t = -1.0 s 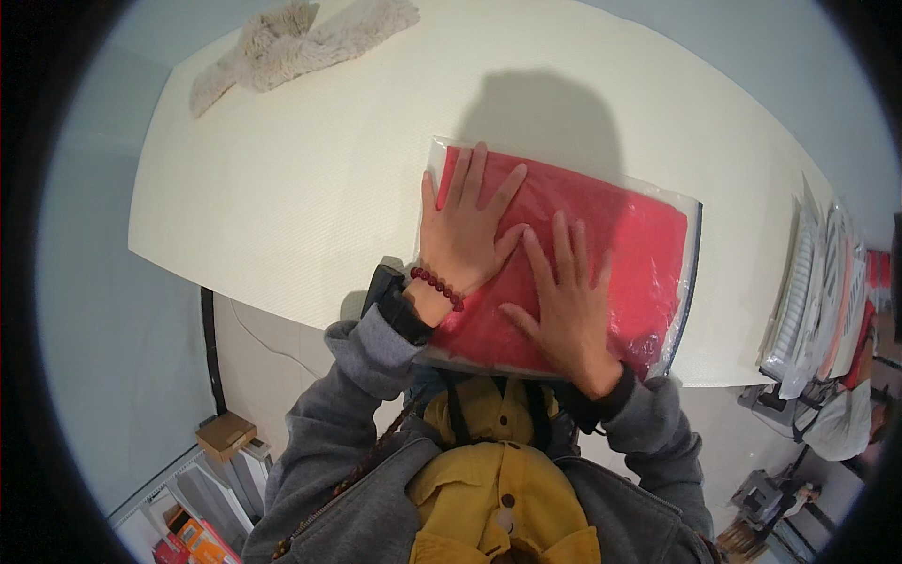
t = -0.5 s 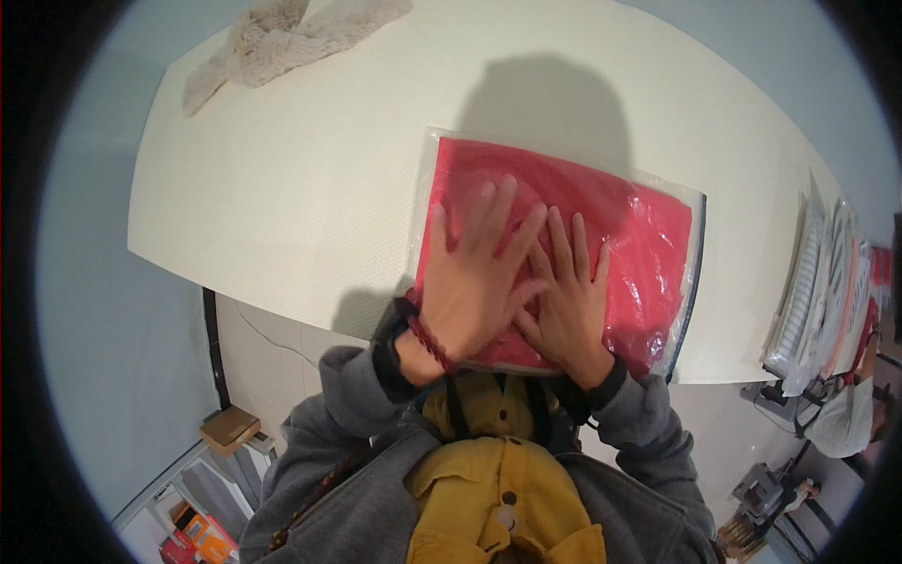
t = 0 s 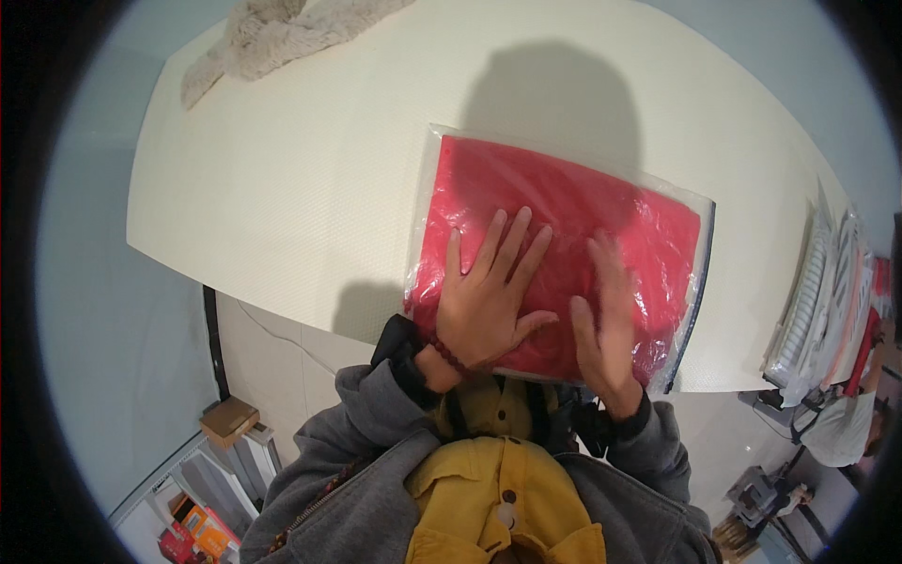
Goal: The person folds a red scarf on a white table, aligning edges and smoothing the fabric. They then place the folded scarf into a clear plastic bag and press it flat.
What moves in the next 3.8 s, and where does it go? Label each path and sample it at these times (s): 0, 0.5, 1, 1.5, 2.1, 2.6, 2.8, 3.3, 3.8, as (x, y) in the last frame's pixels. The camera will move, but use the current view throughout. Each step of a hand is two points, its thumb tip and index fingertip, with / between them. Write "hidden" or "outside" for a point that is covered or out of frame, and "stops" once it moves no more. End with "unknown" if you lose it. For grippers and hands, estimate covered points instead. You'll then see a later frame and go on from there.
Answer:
left hand: (557, 316)/(546, 232) (549, 308)/(552, 250) (638, 381)/(657, 360) (567, 231)/(577, 220) (582, 302)/(597, 301) (540, 277)/(557, 268) (533, 264)/(556, 212) (553, 279)/(579, 226) (553, 280)/(581, 219)
right hand: (559, 310)/(586, 244) (612, 297)/(653, 255) (479, 429)/(475, 376) (468, 393)/(475, 360) (463, 476)/(465, 413) (498, 454)/(495, 396) (623, 313)/(664, 256) (620, 276)/(660, 228) (622, 281)/(662, 223)

